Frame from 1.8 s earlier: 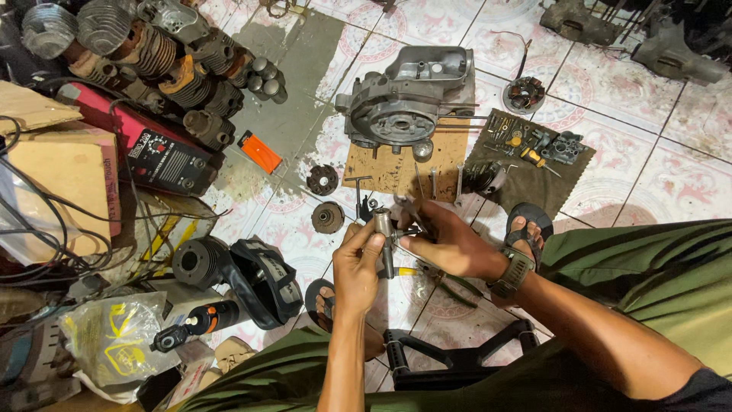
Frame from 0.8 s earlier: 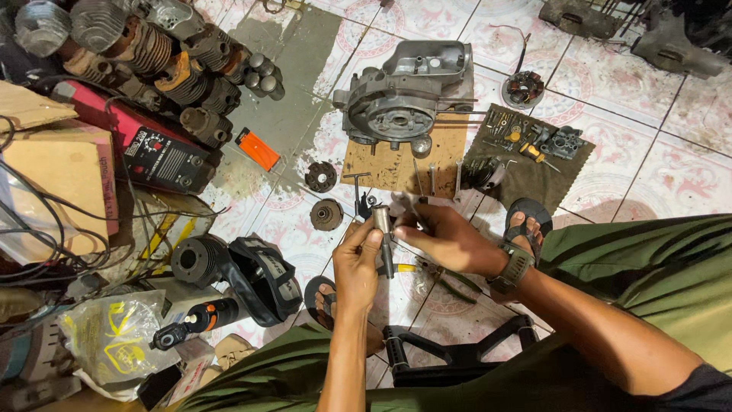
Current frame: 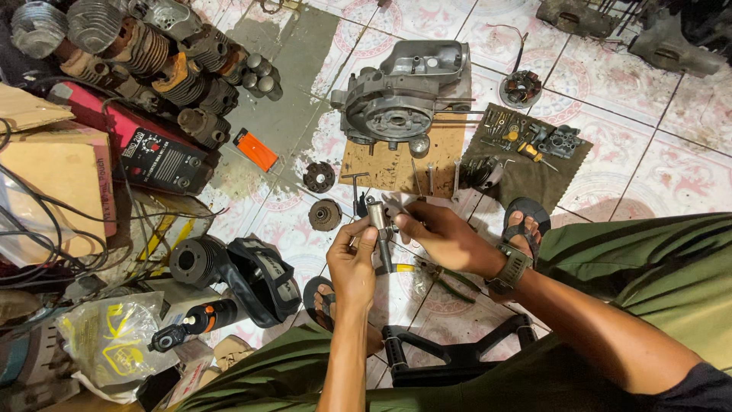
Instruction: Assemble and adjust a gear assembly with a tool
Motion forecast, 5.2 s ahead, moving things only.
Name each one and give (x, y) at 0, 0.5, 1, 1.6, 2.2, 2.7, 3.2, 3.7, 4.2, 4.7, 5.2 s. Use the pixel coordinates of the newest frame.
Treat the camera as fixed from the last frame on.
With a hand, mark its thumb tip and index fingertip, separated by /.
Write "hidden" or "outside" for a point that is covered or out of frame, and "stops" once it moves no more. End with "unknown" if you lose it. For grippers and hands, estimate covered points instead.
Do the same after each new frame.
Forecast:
steel gear selector shaft assembly: (381, 232) (385, 233) (364, 227) (384, 228) (377, 237) (376, 241) (374, 231) (377, 222) (356, 225) (361, 243) (375, 255)
small steel wrench: (416, 213) (415, 210) (405, 235) (409, 233) (416, 227) (419, 230) (444, 203) (429, 230) (403, 234) (407, 231) (414, 234)
left hand: (372, 228)/(370, 217) (386, 231)/(380, 216) (365, 229)/(351, 219) (378, 231)/(373, 217) (368, 233)/(370, 220) (367, 234)/(374, 217) (370, 230)/(364, 215) (381, 231)/(368, 216) (347, 226)/(349, 221) (350, 238)/(358, 223) (371, 255)/(380, 240)
right hand: (403, 217)/(397, 224) (400, 218)/(394, 214) (407, 238)/(394, 229) (421, 243)/(403, 234) (417, 229)/(401, 220) (419, 232)/(408, 227) (450, 200)/(448, 191) (416, 232)/(415, 226) (410, 244)/(401, 239) (413, 238)/(401, 230) (428, 223)/(417, 219)

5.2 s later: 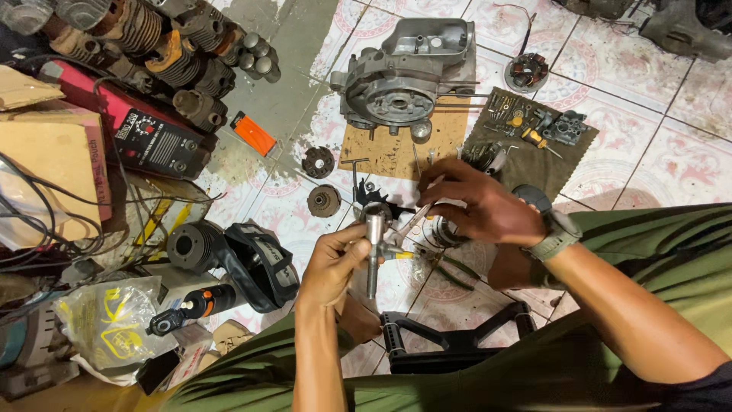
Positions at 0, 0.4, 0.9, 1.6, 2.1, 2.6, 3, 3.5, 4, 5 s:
steel gear selector shaft assembly: (374, 243) (384, 229) (362, 225) (367, 223) (393, 247) (368, 222) (394, 241) (363, 220) (388, 247) (382, 234)
small steel wrench: (414, 221) (422, 216) (410, 231) (409, 210) (416, 221) (407, 220) (419, 220) (398, 212) (420, 221) (412, 219)
left hand: (370, 243)/(379, 227) (387, 235)/(379, 220) (355, 222)/(357, 210) (365, 222)/(352, 212) (395, 252)/(394, 231) (364, 223)/(354, 215) (391, 238)/(393, 226) (372, 220)/(361, 216) (387, 246)/(387, 227) (387, 236)/(378, 222)
right hand: (429, 210)/(417, 205) (427, 214)/(422, 220) (411, 243)/(402, 225) (430, 221)/(423, 218) (421, 218)/(417, 208) (438, 230)/(422, 225) (427, 220)/(423, 209) (424, 225)/(421, 223) (425, 205)/(425, 204) (434, 207)/(435, 209)

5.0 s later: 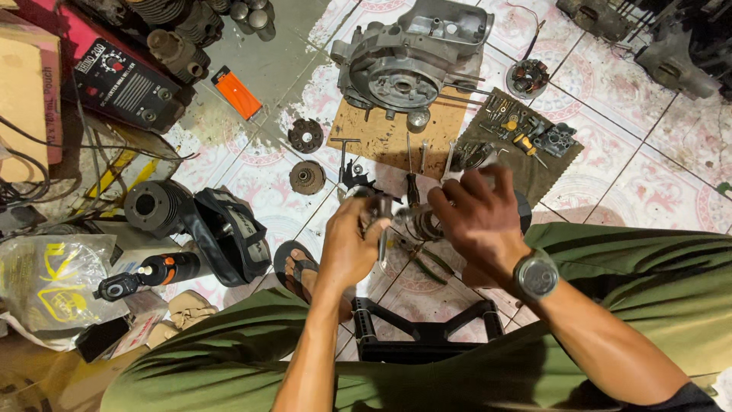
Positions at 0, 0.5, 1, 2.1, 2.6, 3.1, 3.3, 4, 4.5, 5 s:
steel gear selector shaft assembly: (382, 222) (389, 235) (374, 206) (396, 238) (381, 214) (384, 222) (378, 208) (384, 219) (392, 231) (384, 217)
left hand: (388, 224)/(379, 209) (387, 233)/(387, 216) (367, 208)/(363, 195) (397, 237)/(392, 228) (376, 214)/(376, 198) (388, 225)/(378, 209) (376, 211)/(366, 197) (388, 222)/(379, 205) (389, 227)/(390, 209) (387, 219)/(380, 200)
right hand: (440, 201)/(442, 204) (425, 214)/(422, 210) (423, 223)/(420, 220) (432, 201)/(433, 202) (421, 223)/(418, 212) (444, 216)/(435, 219) (430, 231)/(420, 221) (441, 210)/(437, 219) (417, 222)/(417, 216) (429, 226)/(424, 220)

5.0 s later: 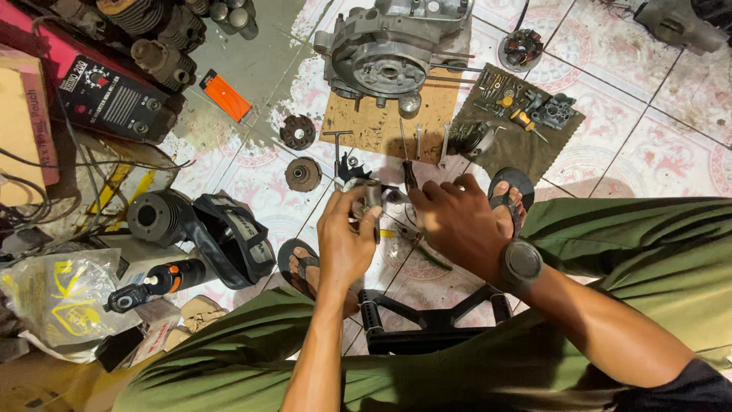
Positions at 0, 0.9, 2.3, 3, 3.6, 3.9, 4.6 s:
small steel wrench: (406, 199) (408, 195) (407, 207) (405, 200) (417, 195) stops
right hand: (421, 212)/(416, 207) (420, 205)/(417, 198) (410, 206)/(403, 199) (398, 212)/(399, 198) (399, 190)/(394, 187) stops

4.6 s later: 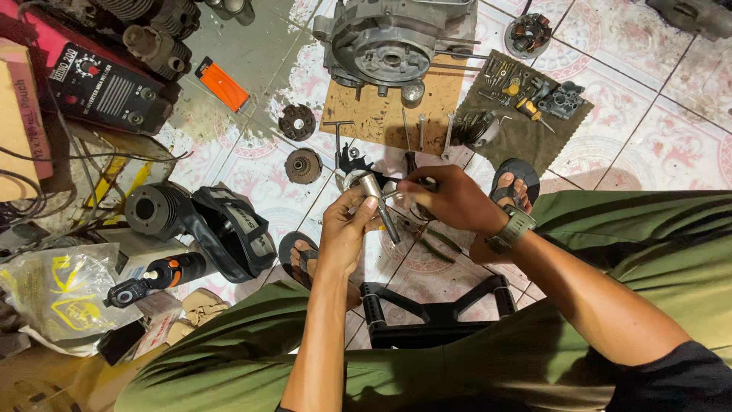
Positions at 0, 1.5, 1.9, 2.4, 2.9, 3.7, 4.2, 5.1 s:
steel gear selector shaft assembly: (379, 204) (378, 202) (378, 202) (377, 202) (379, 202) (378, 202) (381, 200) (377, 187)
small steel wrench: (421, 184) (423, 184) (424, 184) (425, 184) (425, 185) (425, 185) (421, 182) (406, 167)
left hand: (373, 198)/(374, 189) (372, 197)/(372, 186) (372, 198)/(371, 185) (371, 198)/(370, 184) (372, 197)/(371, 184) (372, 197)/(371, 185) (375, 197)/(372, 182) (374, 182)/(372, 167)
right hand: (404, 191)/(397, 186) (398, 193)/(394, 182) (400, 188)/(399, 184) (399, 192)/(396, 183) (402, 190)/(397, 179) (400, 190)/(399, 188) (398, 188)/(389, 179) (380, 173)/(380, 176)

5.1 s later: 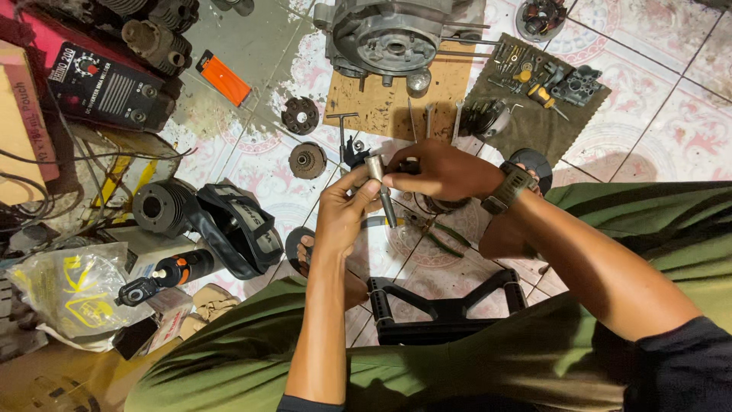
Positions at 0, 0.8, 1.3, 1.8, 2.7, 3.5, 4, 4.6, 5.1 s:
steel gear selector shaft assembly: (381, 187) (377, 184) (377, 186) (372, 181) (366, 169) (361, 175) (365, 168) (378, 165) (386, 152)
small steel wrench: (411, 167) (408, 167) (405, 170) (401, 166) (393, 161) (390, 163) (393, 151) (398, 149) (406, 141)
left hand: (378, 181)/(375, 166) (372, 186)/(368, 166) (368, 184)/(367, 165) (367, 183)/(364, 163) (359, 171)/(357, 151) (349, 176)/(349, 171) (353, 169)/(351, 160) (370, 161)/(375, 153) (373, 151)/(380, 146)
right hand: (383, 174)/(383, 177) (386, 181)/(383, 174) (388, 179)/(381, 169) (382, 177)/(379, 166) (374, 163)/(373, 163) (373, 174)/(367, 169) (375, 158)/(370, 159) (382, 151)/(385, 163) (392, 143)/(392, 152)

